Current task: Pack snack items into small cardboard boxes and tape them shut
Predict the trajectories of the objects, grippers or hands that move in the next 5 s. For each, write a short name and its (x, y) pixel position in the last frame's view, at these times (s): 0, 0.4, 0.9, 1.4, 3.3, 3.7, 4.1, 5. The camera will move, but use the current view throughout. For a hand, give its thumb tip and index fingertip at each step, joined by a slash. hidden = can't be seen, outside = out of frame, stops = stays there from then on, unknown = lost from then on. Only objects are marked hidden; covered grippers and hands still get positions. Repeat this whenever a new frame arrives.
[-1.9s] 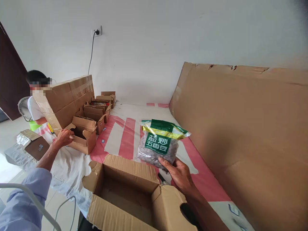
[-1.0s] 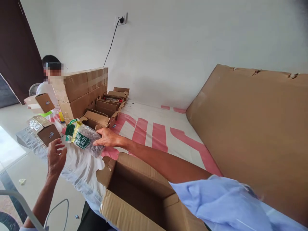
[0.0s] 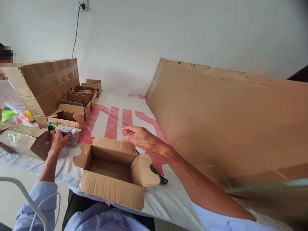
green-labelled bag of beans: (66, 133) (62, 134) (62, 136) (63, 139) hidden (59, 137) stops
small open cardboard box: (112, 170) (112, 170) (112, 166) (109, 160) (95, 131) stops
small taped cardboard box: (26, 141) (26, 141) (26, 141) (26, 141) (26, 141) (26, 141) (33, 146) (43, 151)
green utility knife: (159, 175) (159, 175) (159, 175) (159, 175) (147, 159) (158, 169) (168, 182) (168, 182)
left hand: (70, 135)/(62, 133) (67, 136)/(58, 131) (65, 141)/(60, 136) (84, 162)/(81, 169) unknown
right hand: (123, 139)/(121, 133) (148, 162)/(145, 149) (141, 179)/(136, 168) (133, 172)/(131, 171) (145, 161)/(145, 157) (153, 166)/(153, 162) (138, 171)/(135, 167) (116, 169)/(111, 165)

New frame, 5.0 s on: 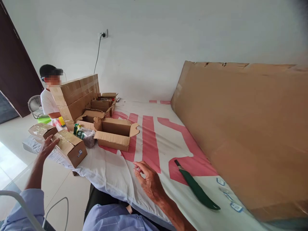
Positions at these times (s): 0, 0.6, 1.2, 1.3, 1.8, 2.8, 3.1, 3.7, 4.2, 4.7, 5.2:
small taped cardboard box: (71, 148) (111, 162) (128, 164) (128, 164) (127, 165) (124, 167) (124, 167) (123, 167) (124, 166) (125, 166) (129, 163)
green utility knife: (196, 187) (196, 187) (188, 177) (189, 177) (185, 159) (129, 153) (128, 152) (127, 150) (122, 150) (132, 152) (198, 153)
left hand: (60, 137)/(55, 136) (92, 163)/(90, 154) (106, 153)/(107, 153) (106, 154)/(108, 152) (109, 155)/(110, 152) (109, 159)/(112, 153) (110, 159)/(112, 153) (110, 159)/(112, 152) (110, 158)/(113, 152) (110, 156)/(112, 151) (109, 155)/(112, 147)
right hand: (135, 169)/(131, 165) (133, 172)/(129, 160) (184, 182)/(186, 177) (190, 186)/(192, 182) (185, 165)/(179, 164) (132, 153)/(130, 157) (131, 152)/(130, 157) (130, 151)/(130, 157) (127, 151)/(134, 159) (137, 153)/(145, 160) (197, 158)/(191, 157)

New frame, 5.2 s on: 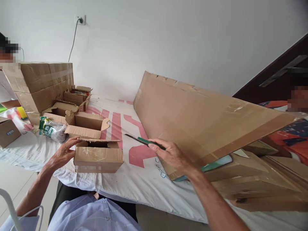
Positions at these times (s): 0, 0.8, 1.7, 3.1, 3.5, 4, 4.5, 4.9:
green utility knife: (147, 142) (146, 168) stops
green and white drink carton: hidden (95, 160) (95, 160) (88, 157) (100, 136) (97, 140) (95, 137) (97, 135)
left hand: (80, 151)/(84, 142) (79, 166)/(83, 134) (77, 149)/(75, 134) (87, 167)/(81, 140) (86, 156)/(79, 140) (97, 138)/(98, 129) (95, 132)/(95, 127) (95, 141)/(98, 130)
right hand: (147, 146)/(143, 146) (120, 153)/(122, 145) (124, 146)/(120, 140) (95, 162)/(91, 157) (101, 137)/(95, 134) (100, 136)/(93, 132) (96, 143)/(90, 136) (97, 140)/(92, 134)

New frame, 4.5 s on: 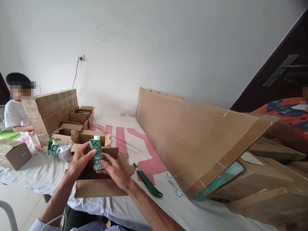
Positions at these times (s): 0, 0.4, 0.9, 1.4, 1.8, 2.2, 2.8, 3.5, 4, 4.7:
small taped cardboard box: (101, 173) (101, 173) (101, 173) (101, 173) (101, 173) (101, 173) (101, 173) (101, 173) (100, 170) (114, 186)
green and white drink carton: (97, 153) (99, 152) (98, 148) (97, 146) (97, 146) (97, 147) (98, 147) (98, 146) (111, 140) (125, 131)
left hand: (98, 149)/(99, 144) (99, 157)/(102, 147) (97, 153)/(98, 143) (96, 151)/(98, 142) (97, 152)/(99, 142) (97, 151)/(98, 142) (97, 152)/(98, 143) (97, 152)/(98, 141) (103, 182)/(105, 159) (110, 212)/(111, 200)
right hand: (100, 159)/(95, 153) (101, 156)/(97, 151) (99, 153)/(94, 150) (99, 150)/(94, 148) (99, 151)/(94, 148) (98, 151)/(94, 149) (99, 152)/(94, 149) (100, 151)/(95, 148) (114, 146)/(109, 146) (129, 138)/(126, 138)

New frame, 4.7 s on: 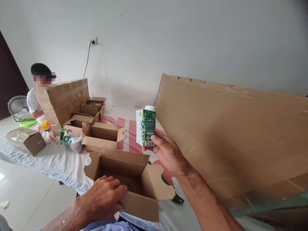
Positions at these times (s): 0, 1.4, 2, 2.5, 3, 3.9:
green-labelled bag of beans: (72, 141) (71, 140) (76, 130) (87, 120) (86, 121) (82, 113)
small open cardboard box: (103, 135) (103, 135) (103, 135) (103, 135) (103, 135) (93, 126)
green and white drink carton: (146, 127) (159, 136) (140, 149) (141, 152) (139, 152) (138, 151)
left hand: (121, 210)/(122, 198) (75, 148)/(66, 139) (82, 137)/(77, 132) (94, 124)/(87, 122) (90, 125)/(86, 124) (84, 135)/(86, 134)
right hand: (150, 135)/(144, 134) (157, 141)/(154, 142) (140, 152)/(139, 153) (141, 156)/(141, 153) (139, 155)/(138, 153) (137, 155)/(138, 153)

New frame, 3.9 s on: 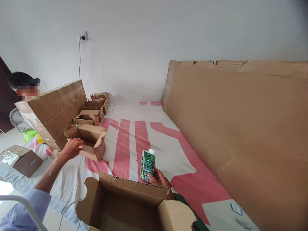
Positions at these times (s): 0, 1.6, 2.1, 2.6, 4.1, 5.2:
small open cardboard box: (88, 141) (73, 137) stops
small taped cardboard box: (130, 207) (130, 207) (130, 207) (130, 207) (104, 153) (105, 149)
green and white drink carton: (148, 166) (102, 163) (74, 153) (75, 152) (69, 156) (69, 156)
left hand: (80, 149)/(82, 149) (99, 160)/(97, 157) (72, 150)/(70, 152) (78, 155)/(72, 154) (83, 162)/(81, 154) (87, 147)/(87, 147)
right hand: (147, 173)/(148, 167) (133, 172)/(132, 167) (134, 173)/(132, 173) (144, 169)/(141, 170) (130, 155)/(137, 160) (122, 159)/(122, 160)

